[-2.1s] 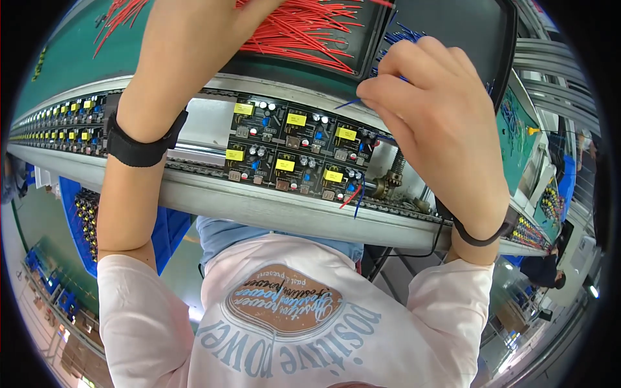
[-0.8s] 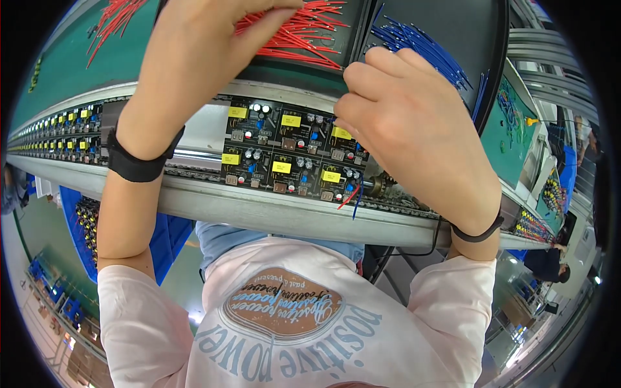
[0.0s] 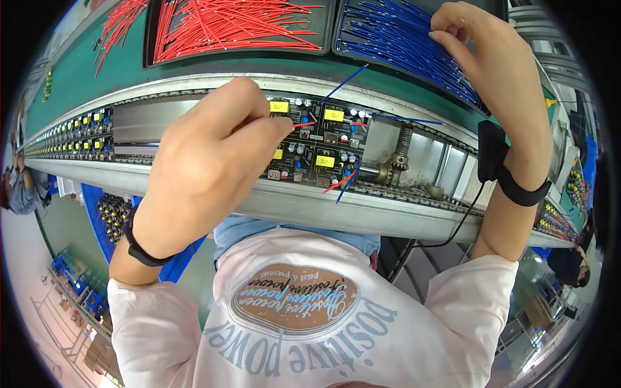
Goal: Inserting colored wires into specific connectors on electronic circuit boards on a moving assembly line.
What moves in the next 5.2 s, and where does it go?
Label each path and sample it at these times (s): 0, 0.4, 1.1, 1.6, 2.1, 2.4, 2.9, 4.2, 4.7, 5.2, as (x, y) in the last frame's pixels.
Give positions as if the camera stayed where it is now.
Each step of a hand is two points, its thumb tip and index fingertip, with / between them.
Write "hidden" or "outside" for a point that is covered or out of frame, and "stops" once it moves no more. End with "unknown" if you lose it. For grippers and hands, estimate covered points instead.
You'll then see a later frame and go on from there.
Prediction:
red wire: (303, 125) (303, 116) hidden hidden hidden hidden (318, 117) (316, 104) stops
blue wire: hidden hidden hidden (416, 14) hidden hidden hidden hidden (332, 143) (335, 129)
red wire: hidden hidden hidden hidden hidden hidden hidden hidden (163, 57) (310, 168)
left hand: (269, 135)/(284, 125) (277, 129)/(284, 117) (287, 129)/(299, 117) (290, 123)/(296, 111) (304, 119)/(306, 110) (305, 119)/(307, 108) (296, 116)/(300, 107) (235, 22)/(237, 15) (194, 32)/(201, 13) (281, 173)/(295, 163)
right hand: (450, 42)/(450, 33) (455, 33)/(453, 27) (460, 24)/(465, 21) (451, 38)/(458, 31) (471, 86)/(477, 77) (478, 105)/(483, 94) (493, 122)/(497, 111) (365, 163)/(362, 139) (362, 155)/(359, 134) (355, 151)/(352, 134)

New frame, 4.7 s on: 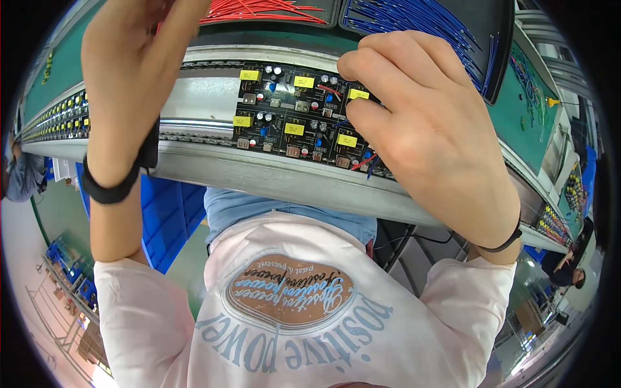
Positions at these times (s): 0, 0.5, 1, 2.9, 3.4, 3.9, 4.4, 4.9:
blue wire: (339, 124) (343, 110) (346, 96) stops
red wire: (160, 27) (315, 149) (324, 136) hidden hidden (351, 123) (249, 147) (335, 143)
left hand: (196, 2)/outside (283, 154)/(299, 143) (300, 154)/(309, 141) (316, 140)/(326, 130) (307, 137)/(317, 127) (301, 116)/(323, 106) (270, 134)/(287, 101) (306, 155)/(316, 145)
right hand: (374, 137)/(371, 113) (367, 131)/(365, 113) (440, 28)/(445, 18) (449, 5)/(456, 9) (457, 42)/(457, 41) (461, 58)/(459, 53) (381, 170)/(373, 154) (360, 102)/(350, 80)

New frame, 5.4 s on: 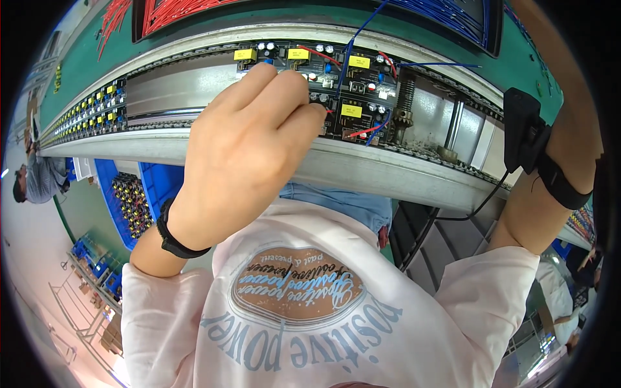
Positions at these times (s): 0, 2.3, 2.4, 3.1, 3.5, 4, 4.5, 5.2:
red wire: (329, 112) (359, 147) stops
blue wire: hidden (332, 55) (332, 57) (339, 35) (339, 35) (339, 35) (339, 35) hidden
left hand: (299, 123)/(313, 112) (275, 88)/(285, 74) (281, 87)/(291, 73) (294, 76)/(294, 66) (294, 79)/(297, 67) (247, 10)/outside outside outside
right hand: (328, 14)/outside outside outside unknown

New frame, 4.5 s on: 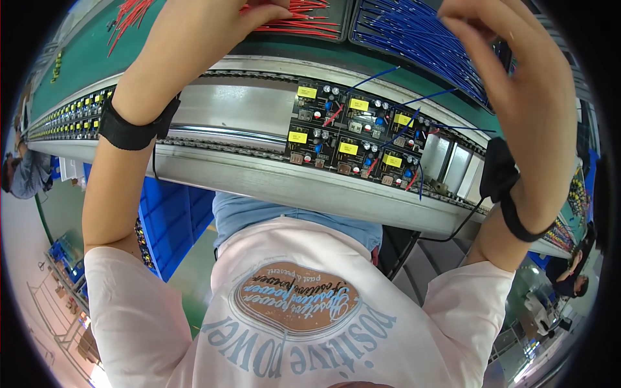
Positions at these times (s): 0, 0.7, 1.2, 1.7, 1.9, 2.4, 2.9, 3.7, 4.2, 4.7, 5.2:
blue wire: hidden (347, 104) (352, 104) (353, 91) hidden hidden hidden hidden hidden hidden hidden
red wire: hidden hidden (213, 26) (314, 151) (331, 152) (331, 146) (340, 155) (353, 168) stops
left hand: (280, 15)/(277, 5) outside (284, 3)/outside (290, 158)/(299, 148) (310, 164)/(316, 154) (312, 159)/(315, 150) (316, 155)/(315, 151) (310, 174)/(306, 136) (324, 181)/(309, 142) (333, 227)/(301, 172) (351, 212)/(325, 201)
right hand: (449, 46)/(456, 40) (373, 135)/(378, 118) (375, 128)/(377, 112) (378, 131)/(382, 113) (377, 139)/(381, 121) (378, 145)/(383, 127) (376, 139)/(377, 122) (386, 139)/(385, 125) (383, 144)/(379, 130) (379, 189)/(373, 165) (382, 196)/(366, 179)

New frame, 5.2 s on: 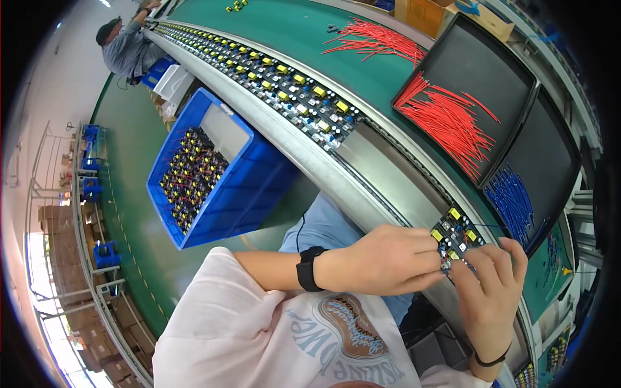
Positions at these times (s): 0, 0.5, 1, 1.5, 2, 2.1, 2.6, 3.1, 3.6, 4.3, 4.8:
black circuit board panel: (458, 242) (458, 242) (458, 242) (458, 242) (458, 242) (458, 242) (458, 242) (458, 242) (458, 242) (480, 279) (513, 331)
black circuit board panel: (315, 109) (315, 109) (315, 109) (315, 109) (315, 109) (315, 109) (315, 109) (315, 109) (315, 109) (320, 112) (328, 125)
blue wire: hidden (482, 282) (472, 258) (472, 256) (471, 253) (471, 253) (469, 251) (461, 251) hidden hidden hidden
left hand: (436, 282)/(430, 269) (415, 283)/(423, 258) (412, 242)/(414, 228) (411, 241)/(415, 229) (412, 238)/(415, 227) (413, 238)/(416, 227) (413, 236)/(414, 226) (413, 237)/(415, 227) (414, 240)/(415, 231) (281, 106)/(268, 78) (283, 119)/(278, 91)
right hand: (460, 279)/(462, 265) (469, 274)/(475, 260) (462, 257)/(465, 246) (461, 254)/(463, 243) (462, 251)/(463, 241) (463, 251)/(464, 242) (463, 254)/(469, 247) (458, 255)/(466, 250) (487, 287)/(490, 271) (446, 280)/(454, 265) (497, 326)/(501, 323)

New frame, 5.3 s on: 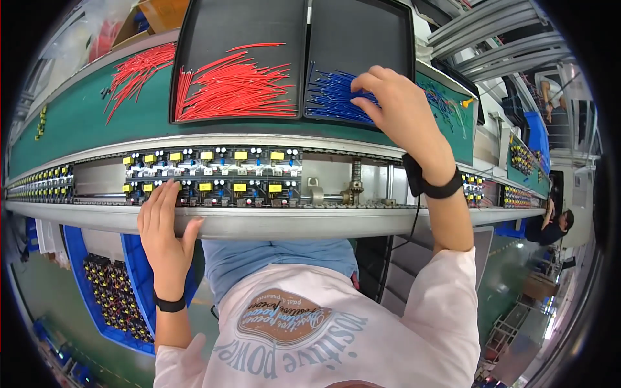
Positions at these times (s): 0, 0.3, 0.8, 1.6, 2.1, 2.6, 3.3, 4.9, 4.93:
black circuit board panel: (157, 175) (181, 165) stops
blue wire: hidden hidden (330, 114) (309, 149) (318, 143) (327, 138) stops
red wire: hidden hidden hidden (275, 128) (303, 163) hidden hidden (298, 155) (298, 155)
left hand: (194, 214)/(174, 183) (191, 190)/(180, 163) (251, 82)/(260, 73) (252, 133)/(267, 119) (283, 169)/(291, 161) (287, 169)/(284, 164) (292, 168)/(302, 156) (241, 86)/(249, 70) (241, 101)/(249, 85)
right hand: (359, 96)/(360, 88) (355, 97)/(354, 89) (352, 110)/(349, 106) (329, 150)/(321, 143) (324, 159)/(316, 149) (357, 92)/(360, 85) (365, 94)/(367, 90) (328, 181)/(321, 174) (328, 182)/(321, 174)

